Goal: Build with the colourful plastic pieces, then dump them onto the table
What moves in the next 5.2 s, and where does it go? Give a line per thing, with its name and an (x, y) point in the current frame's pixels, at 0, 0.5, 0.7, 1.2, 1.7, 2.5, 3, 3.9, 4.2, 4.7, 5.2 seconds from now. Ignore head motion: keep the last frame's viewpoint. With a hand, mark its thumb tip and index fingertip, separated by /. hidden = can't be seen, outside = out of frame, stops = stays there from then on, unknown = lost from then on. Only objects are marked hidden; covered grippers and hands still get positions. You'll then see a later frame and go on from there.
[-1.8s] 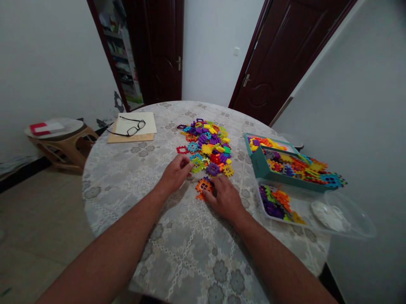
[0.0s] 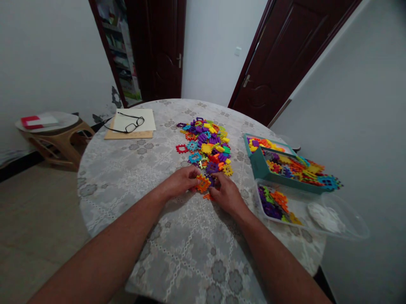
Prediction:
stack of orange, yellow and purple gears: (203, 182) (208, 180) (206, 180) (206, 181) (205, 182) (205, 181) (206, 180) (321, 159) (315, 170) hidden hidden
left hand: (202, 184)/(202, 182) (203, 183)/(205, 181) (200, 183)/(204, 178) (204, 186)/(208, 183) (205, 186)/(208, 179) (200, 186)/(210, 176) (202, 185)/(209, 180) (205, 181)/(204, 177) (206, 181)/(204, 177) (200, 175)/(201, 173) (195, 174)/(198, 170)
right hand: (212, 188)/(211, 176) (217, 184)/(214, 182) (216, 186)/(209, 181) (228, 177)/(227, 163) (234, 173)/(230, 172) (214, 183)/(207, 175) (209, 188)/(206, 177) (327, 159)/(328, 155) (326, 171)/(326, 166) (250, 173)/(247, 167) (206, 174)/(208, 163)

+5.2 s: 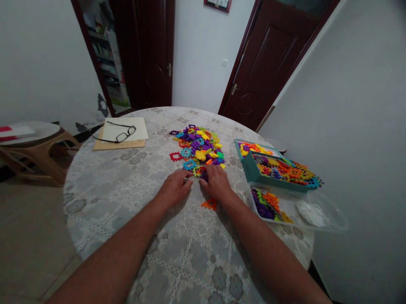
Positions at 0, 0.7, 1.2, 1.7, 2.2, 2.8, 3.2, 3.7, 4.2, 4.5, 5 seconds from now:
red plastic gear: hidden (220, 177) (228, 171) (216, 187) (204, 187) (224, 178) (239, 171) (309, 166) (309, 175) (309, 178) (311, 202)
purple plastic gear: (204, 175) (215, 185) (218, 185) (220, 183) (223, 179) (228, 174) (246, 169) (318, 164) (318, 173) (316, 175) (313, 177)
left hand: (191, 181)/(193, 177) (197, 197)/(201, 185) (195, 191)/(199, 183) (193, 184)/(196, 176) (199, 184)/(202, 180) (209, 205)/(216, 195) (204, 193)/(206, 188) (200, 187)/(200, 187) (200, 187)/(200, 185) stops
right hand: (201, 180)/(203, 169) (220, 178)/(216, 176) (230, 172)/(227, 170) (220, 184)/(220, 176) (208, 185)/(209, 184) (223, 174)/(222, 171) (238, 168)/(237, 166) (309, 164)/(308, 163) (311, 176)/(315, 170) (315, 177)/(319, 169) (231, 197)/(227, 192)

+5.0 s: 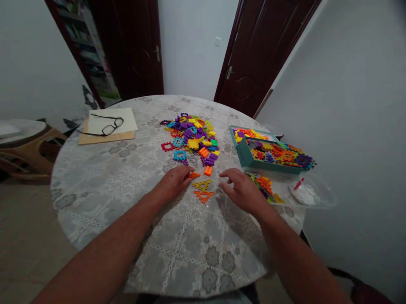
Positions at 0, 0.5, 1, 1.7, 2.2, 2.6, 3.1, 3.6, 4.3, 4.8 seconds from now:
red plastic gear: (298, 184) (298, 184) (296, 180) (306, 170) (290, 154) stops
orange plastic triangle: (204, 196) (204, 196) (204, 196) (204, 196) (204, 196) (204, 196) (200, 194) (203, 191) (199, 190) (205, 184)
yellow plastic triangle: (202, 185) (202, 185) (202, 185) (202, 185) (202, 185) (202, 185) (198, 189) (197, 192) (194, 192) (201, 183)
right hand: (221, 183)/(217, 179) (257, 172)/(253, 169) (294, 172)/(294, 177) (309, 167)/(308, 163) (298, 153)/(296, 146) (246, 175)/(241, 171) (201, 201)/(204, 196) (202, 197)/(199, 185) (200, 195)/(197, 183) (200, 188)/(200, 175)

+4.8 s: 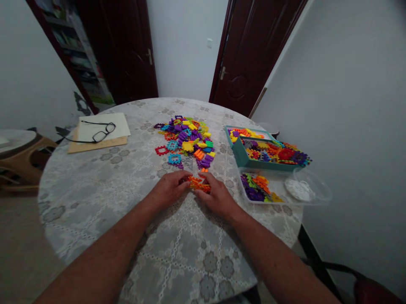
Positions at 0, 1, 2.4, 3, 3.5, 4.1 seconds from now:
orange plastic triangle: (202, 187) (267, 184) (261, 185) stops
yellow plastic triangle: (198, 186) (266, 188) hidden hidden hidden hidden
orange plastic triangle: (195, 181) (264, 182) hidden hidden hidden hidden
blue square frame piece: (174, 159) (174, 159) (189, 172) stops
orange ridged block: (204, 172) (204, 172) (204, 172) (204, 172) (204, 172) (213, 184)
purple ridged block: hidden (203, 164) (197, 170) (207, 181) stops
left hand: (189, 183)/(193, 179) (185, 177)/(189, 177) (184, 183)/(186, 178) (186, 181)/(186, 177) (181, 183)/(184, 178) (182, 183)/(185, 177)
right hand: (197, 191)/(197, 178) (268, 186)/(269, 184) (197, 176)/(195, 169) (211, 165)/(209, 166) (217, 169)/(218, 177) (205, 184)/(207, 181)

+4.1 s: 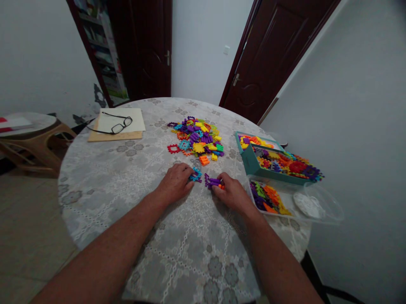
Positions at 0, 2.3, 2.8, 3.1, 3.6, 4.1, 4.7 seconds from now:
pile of colourful plastic pieces: (198, 139) (198, 139) (196, 139) (197, 146) (200, 168) (202, 170) (205, 167)
blue square frame piece: (195, 175) (190, 190) stops
yellow plastic gear: (199, 147) (199, 147) (199, 147) (200, 155) (204, 178) (205, 184) (208, 177)
left hand: (191, 183)/(194, 177) (176, 128)/(169, 122) (189, 125)/(187, 125) (191, 130)/(190, 135) (190, 145)/(189, 144) (196, 171)/(190, 159) (194, 166)/(192, 153)

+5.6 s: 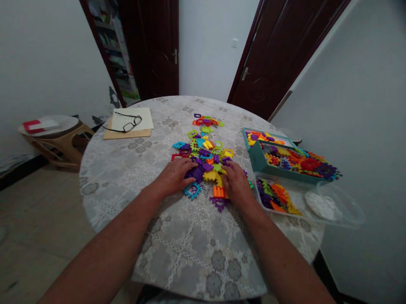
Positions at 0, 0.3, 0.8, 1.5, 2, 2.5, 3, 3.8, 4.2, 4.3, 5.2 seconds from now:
yellow plastic gear: (211, 176) (210, 179) (212, 178) (209, 181) (224, 175) (225, 175) (224, 175) (232, 170) (257, 159) (279, 152) (304, 161)
left hand: (194, 180)/(199, 167) (193, 176)/(200, 168) (200, 172)/(204, 169) (200, 180)/(217, 170) (191, 194)/(193, 182) (190, 192)/(198, 179) (193, 196)/(197, 187) (219, 173)/(218, 176) (194, 159)/(193, 159) (189, 156)/(189, 155) (192, 159)/(192, 158)
right hand: (225, 176)/(219, 168) (213, 186)/(213, 177) (215, 181)/(210, 171) (209, 184)/(208, 181) (216, 178)/(216, 175) (217, 178)/(216, 172) (219, 177)/(216, 168) (222, 172)/(220, 160) (247, 162)/(248, 152) (270, 153)/(273, 145) (311, 157)/(316, 153)

